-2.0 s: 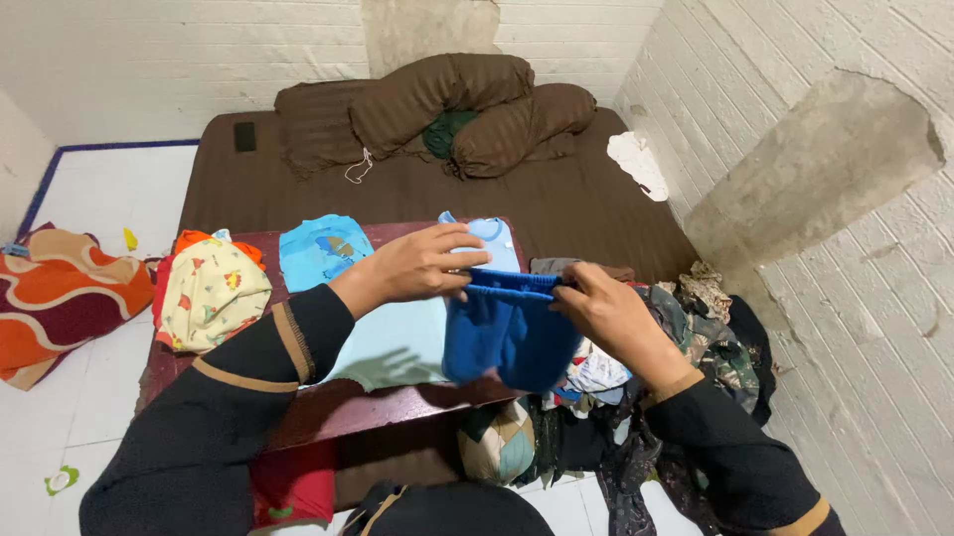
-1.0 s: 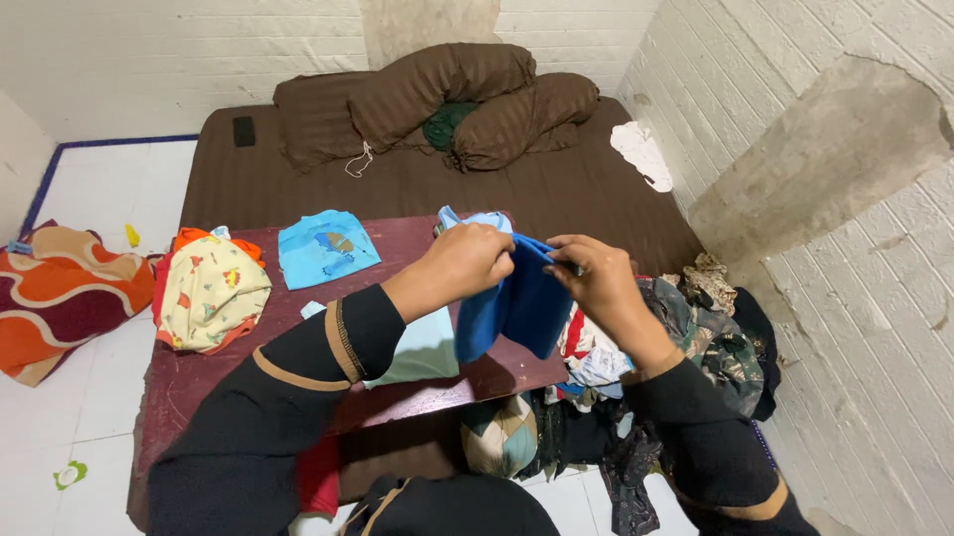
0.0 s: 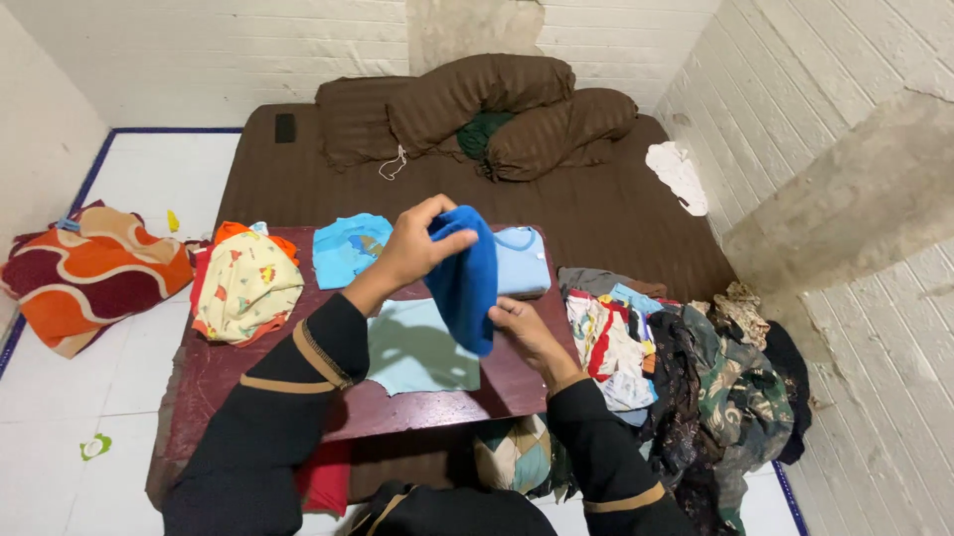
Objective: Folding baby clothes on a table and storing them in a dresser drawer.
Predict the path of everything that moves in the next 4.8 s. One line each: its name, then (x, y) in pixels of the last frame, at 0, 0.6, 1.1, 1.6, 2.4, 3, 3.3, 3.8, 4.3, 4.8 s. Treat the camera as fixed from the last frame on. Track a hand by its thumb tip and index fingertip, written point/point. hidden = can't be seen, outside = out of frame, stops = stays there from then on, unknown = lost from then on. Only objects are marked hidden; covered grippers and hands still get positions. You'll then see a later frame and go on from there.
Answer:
dark blue baby shorts: (465, 280) (385, 266) (398, 248) (413, 312) (407, 309) (404, 311) (408, 309) (388, 285) (388, 285) (420, 297)
pale blue baby tank top: (417, 350) (417, 350) (417, 350) (417, 350) (406, 282) (391, 265) (391, 260) (369, 251) (371, 212) (388, 199)
left hand: (468, 236)/(463, 223) (364, 260)/(363, 257) (377, 271)/(362, 269) (370, 315)/(357, 319) (345, 294)/(337, 286) (342, 286)/(322, 276) (358, 296)/(350, 283) (360, 296)/(352, 290) (381, 293)/(370, 276) (389, 305)/(379, 300)
right hand: (489, 308)/(476, 305) (465, 296)/(469, 275) (470, 283)/(473, 282) (450, 319)/(449, 297) (449, 317)/(445, 298) (448, 319)/(446, 300) (452, 311)/(459, 298) (402, 280)/(408, 275) (458, 272)/(460, 263) (479, 300)/(484, 300)

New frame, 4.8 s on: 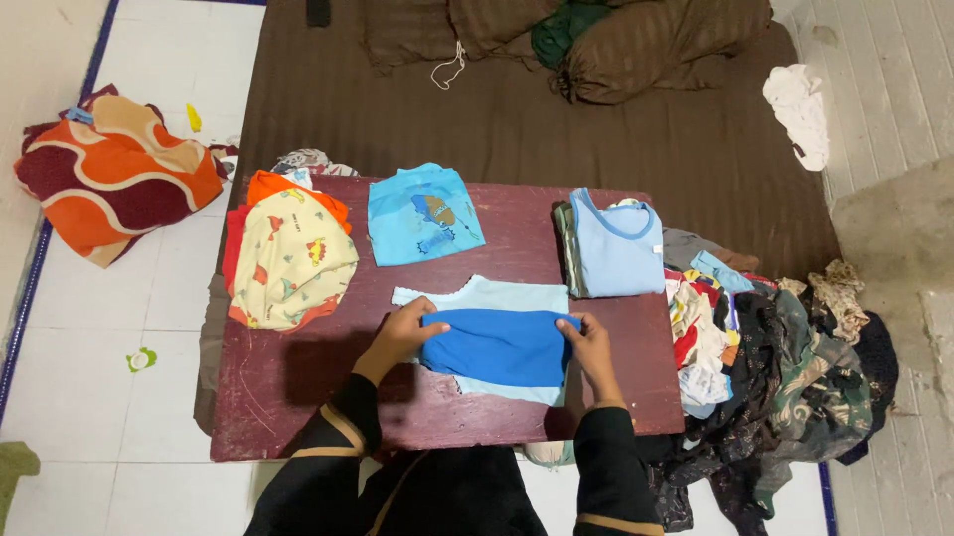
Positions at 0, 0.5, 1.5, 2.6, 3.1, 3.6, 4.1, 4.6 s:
dark blue baby shorts: (496, 347) (498, 336) (494, 331) (503, 336) (551, 346) (540, 325) (497, 331) (495, 329)
left hand: (448, 327)/(433, 315) (444, 317)/(432, 290) (442, 325)/(421, 295) (462, 321)/(441, 308) (566, 328)/(564, 296) (500, 307)/(497, 266) (443, 320)/(431, 292) (444, 320)/(428, 293)
right hand: (558, 320)/(562, 318) (550, 313)/(565, 293) (553, 345)/(565, 341) (542, 349)/(574, 347) (604, 315)/(583, 313) (587, 343)/(577, 319) (547, 329)/(549, 324) (545, 329)/(556, 323)

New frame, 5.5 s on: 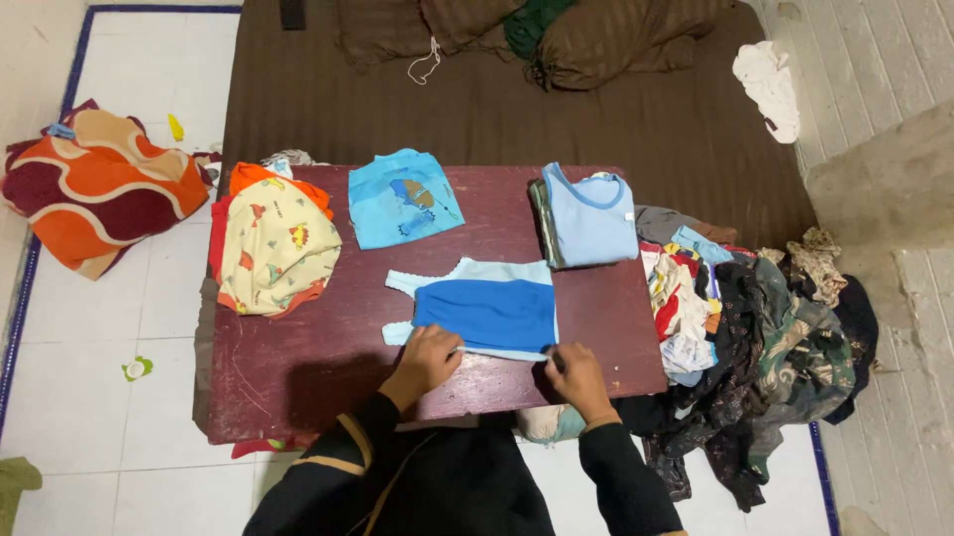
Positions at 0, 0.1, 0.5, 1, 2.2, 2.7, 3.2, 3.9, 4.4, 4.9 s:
pale blue baby tank top: (486, 274) (489, 276) (482, 272) (481, 213) (505, 189) (508, 223) (499, 258) (571, 288) (590, 293) (614, 285)
left hand: (461, 354)/(458, 350) (465, 341)/(462, 338) (450, 344)/(439, 344) (451, 325)/(436, 310) (444, 287)/(447, 287) (435, 282)/(435, 266) (427, 305)/(414, 285) (563, 297)/(546, 273) (491, 337)/(473, 334) (509, 322)/(500, 315)
right hand: (549, 361)/(550, 351) (547, 349)/(548, 334) (534, 336)/(545, 325) (530, 304)/(536, 289) (533, 282)/(523, 274) (466, 349)/(458, 326) (416, 344)/(415, 334) (544, 332)/(550, 322) (563, 351)/(570, 348) (552, 337)/(562, 330)

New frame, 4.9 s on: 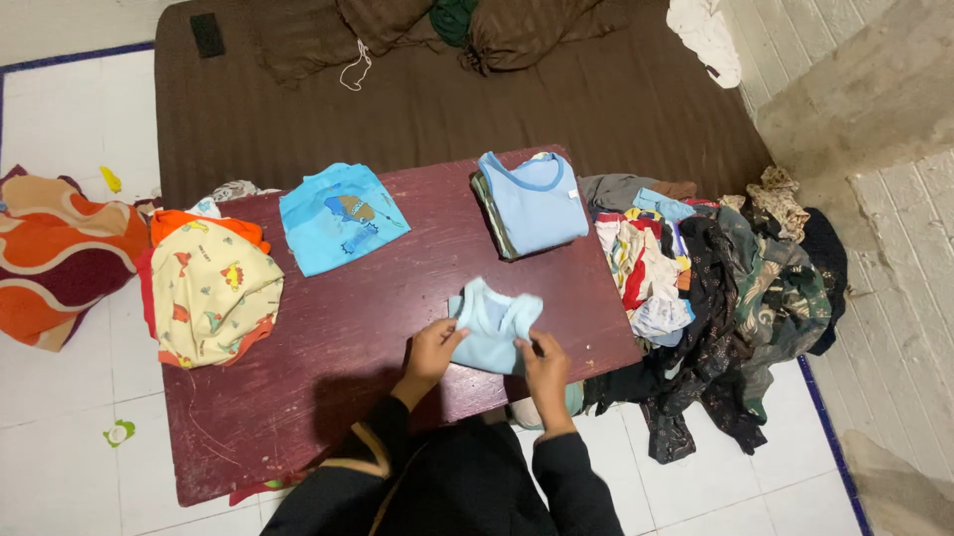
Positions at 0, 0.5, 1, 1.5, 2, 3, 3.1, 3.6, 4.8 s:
pale blue baby tank top: (492, 331) (486, 324) (485, 326) (480, 333) (487, 328) (500, 309) (499, 310) (504, 305) (535, 187)
left hand: (471, 332)/(461, 326) (469, 310)/(457, 304) (456, 302)/(460, 284) (467, 294)/(465, 290) (484, 293)/(484, 291) (476, 304)/(464, 306) (478, 302)/(464, 309) (481, 303)/(462, 298) (519, 175)/(492, 159)
right hand: (517, 339)/(526, 329) (508, 318)/(517, 311) (505, 306)/(511, 312) (464, 300)/(487, 269) (489, 308)/(498, 279) (528, 309)/(530, 306) (532, 309)/(540, 306) (533, 304)/(549, 298) (566, 176)/(572, 167)

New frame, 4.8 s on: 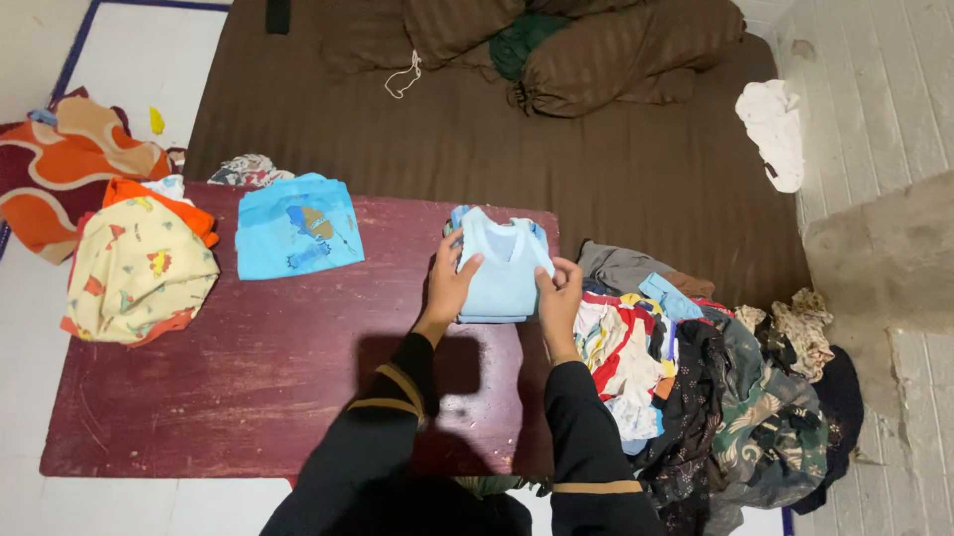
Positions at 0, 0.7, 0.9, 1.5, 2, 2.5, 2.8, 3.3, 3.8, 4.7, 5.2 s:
pale blue baby tank top: (499, 271) (490, 295) (483, 337) (472, 502) outside outside outside hidden hidden hidden outside
stack of folded baby clothes: (496, 316) (488, 336) (478, 385) outside outside outside outside outside hidden outside hidden
left hand: (481, 256)/(462, 229) (470, 283)/(445, 272) (465, 329)/(449, 311) (458, 485)/(467, 455) outside outside outside unknown
right hand: (536, 268)/(549, 260) (523, 284)/(522, 287) (519, 332)/(519, 330) (506, 524)/(498, 499) outside outside outside unknown

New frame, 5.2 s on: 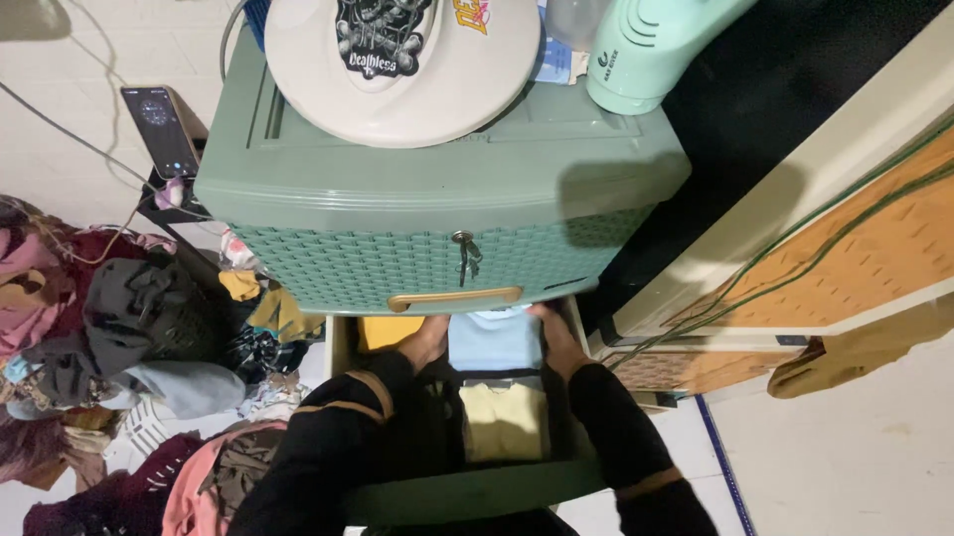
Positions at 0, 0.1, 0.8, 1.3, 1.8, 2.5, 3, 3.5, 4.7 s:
pale blue baby tank top: (495, 339) (494, 339) (486, 334) (476, 342) (482, 331) (476, 336) (479, 333) (477, 329) (466, 314)
left hand: (461, 292)/(476, 295) (465, 293)/(482, 296) (449, 308)/(464, 296) (438, 292)/(433, 276) (444, 294)/(438, 273) (440, 294)/(439, 303) (441, 292)/(449, 298) (447, 298)/(446, 282) (454, 285)/(453, 274)
right hand: (531, 309)/(518, 304) (520, 313)/(517, 296) (506, 282)/(513, 261) (484, 359)/(469, 325) (512, 350)/(493, 325) (485, 305)/(492, 273) (528, 310)/(538, 291) (508, 283)/(513, 279) (454, 325)/(482, 296)

